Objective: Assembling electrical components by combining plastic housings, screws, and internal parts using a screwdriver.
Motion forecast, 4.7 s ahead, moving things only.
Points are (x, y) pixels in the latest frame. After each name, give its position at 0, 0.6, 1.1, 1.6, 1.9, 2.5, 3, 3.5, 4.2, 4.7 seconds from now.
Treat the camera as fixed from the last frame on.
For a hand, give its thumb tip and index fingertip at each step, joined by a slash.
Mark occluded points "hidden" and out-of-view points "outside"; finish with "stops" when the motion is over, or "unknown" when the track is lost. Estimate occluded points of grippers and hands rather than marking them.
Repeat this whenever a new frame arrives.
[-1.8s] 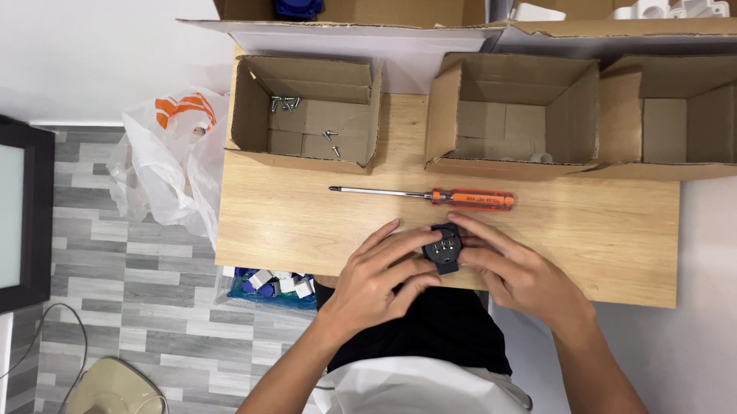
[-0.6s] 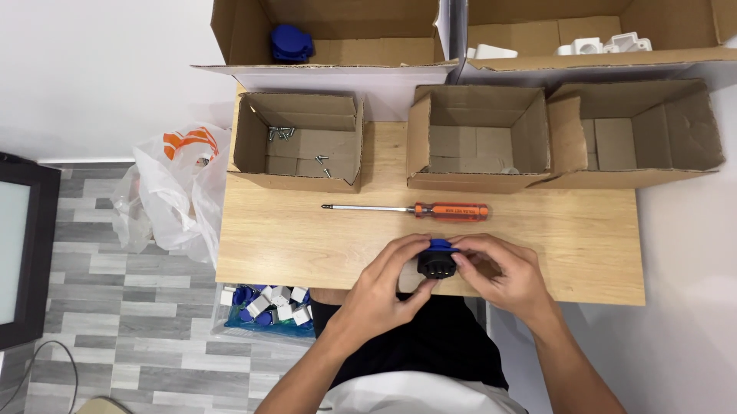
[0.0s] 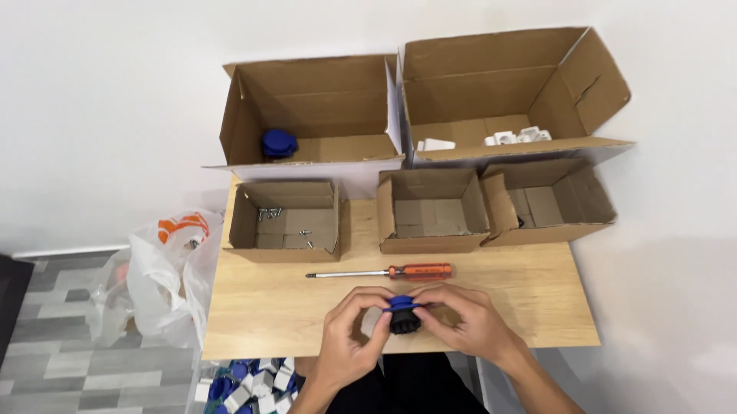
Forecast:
blue and black socket insert: (402, 314) (376, 301) (377, 297) (376, 299) (377, 301) (375, 298) (374, 295) (372, 296) (346, 287) (364, 305)
white plastic housing: (501, 139) (501, 139) (501, 139) (496, 132) (496, 127) (470, 134) (460, 131) (463, 121) (425, 280) (393, 317)
left hand: (393, 317)/(394, 302) (394, 309)/(391, 274) (392, 309)/(390, 275) (394, 309)/(389, 276) (394, 309)/(389, 278) (394, 306)/(388, 274) (396, 303)/(387, 273) (394, 305)/(386, 271) (350, 307)/(332, 266) (376, 328)/(361, 288)
right hand: (415, 312)/(414, 300) (470, 118)/(473, 99) (508, 136)/(517, 109) (500, 129)/(509, 127) (522, 116)/(494, 117) (481, 113)/(491, 105) (448, 132)/(457, 119) (458, 112)/(454, 109) (443, 296)/(450, 268) (397, 343)/(394, 290)

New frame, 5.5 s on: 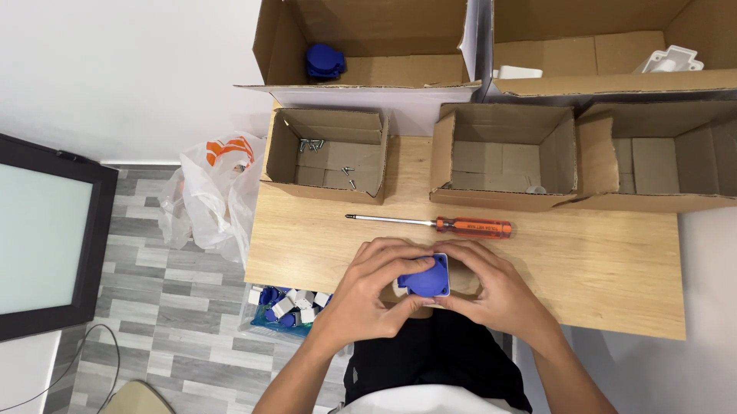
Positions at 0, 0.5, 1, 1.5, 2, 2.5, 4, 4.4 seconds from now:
blue and black socket insert: (426, 277) (429, 276) (429, 274) (423, 280) (427, 282) (431, 276) (431, 250) (431, 267)
white plastic housing: (431, 279) (433, 278) (434, 277) (423, 282) (425, 285) (431, 280) (428, 252) (429, 268)
small open cardboard box: (506, 156) (506, 156) (506, 156) (506, 156) (506, 156) (506, 156) (468, 165) (472, 165)
left hand: (432, 295)/(433, 264) (439, 299)/(437, 262) (437, 304)/(435, 261) (427, 303)/(436, 263) (434, 306)/(437, 267) (435, 302)/(438, 258) (435, 262)/(441, 239) (439, 288)/(442, 246)
right hand: (431, 300)/(435, 250) (434, 298)/(436, 249) (434, 300)/(437, 249) (428, 300)/(431, 252) (465, 302)/(455, 245) (470, 177)/(461, 148) (452, 190)/(456, 185) (446, 186)/(441, 178)

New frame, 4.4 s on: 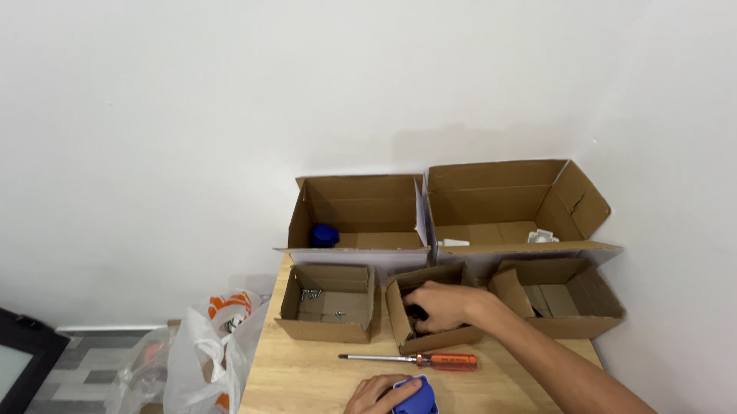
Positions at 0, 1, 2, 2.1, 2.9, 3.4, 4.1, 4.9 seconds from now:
blue and black socket insert: (415, 398) (391, 388) (416, 393) (416, 392) (410, 396) stops
white plastic housing: (413, 400) (392, 392) (416, 394) stops
small white threaded plastic plug: hidden (503, 390) (442, 400) (441, 399) (439, 401) (439, 405) outside outside
left hand: outside/(422, 376) outside/(397, 382) (443, 412)/(423, 372) (445, 410)/(421, 372) outside/(418, 377) stops
right hand: (419, 326)/(414, 320) outside/(505, 380) (445, 412)/(439, 403) (443, 410)/(438, 398) (440, 411)/(435, 401) (448, 410)/(433, 401) outside/(445, 406) outside

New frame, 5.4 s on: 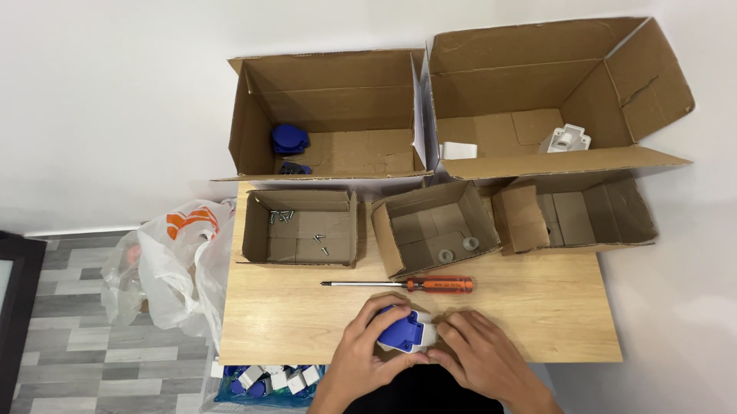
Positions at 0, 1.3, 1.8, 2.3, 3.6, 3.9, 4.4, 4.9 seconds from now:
orange-handled screwdriver: (407, 284) (407, 284) (405, 284) (406, 284) (405, 284) (405, 284) (423, 290) (496, 327)
small silver screw: (321, 237) (321, 237) (321, 237) hidden hidden hidden (332, 312) (335, 332)
left hand: (424, 355)/(412, 312) (432, 355)/(423, 315) (409, 363)/(393, 310) (323, 217)/(328, 212) (306, 228)/(321, 232) (326, 233)/(338, 235) (333, 316)/(331, 309) (335, 338)/(336, 327)
right hand: (430, 351)/(436, 329) (440, 302)/(448, 277) (442, 302)/(442, 276) (440, 301)/(441, 279) (441, 301)/(442, 280) (441, 300)/(443, 280) (463, 311)/(460, 287) (565, 355)/(555, 331)

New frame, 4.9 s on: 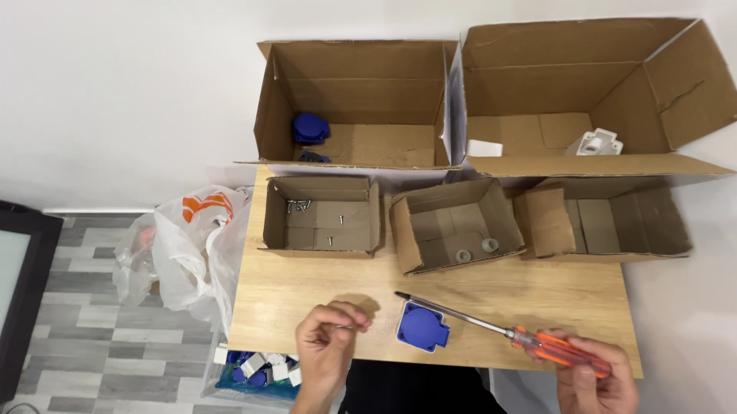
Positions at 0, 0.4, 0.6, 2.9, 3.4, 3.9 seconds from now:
orange-handled screwdriver: (512, 335) (487, 345) (475, 348) (556, 359) (506, 353) (489, 347)
small silver screw: (349, 328) (360, 316) (352, 322) (443, 327) hidden hidden
left hand: (349, 334)/(350, 322) (345, 327)/(351, 319) (343, 325)/(350, 317) (425, 348)/(432, 312) (440, 342)/(433, 313) (443, 337)/(435, 313)
right hand: (585, 368)/(575, 343) (560, 370)/(548, 350) (544, 372)/(533, 352) (667, 395)/(608, 365) (604, 404)/(553, 351) outside/(570, 357)

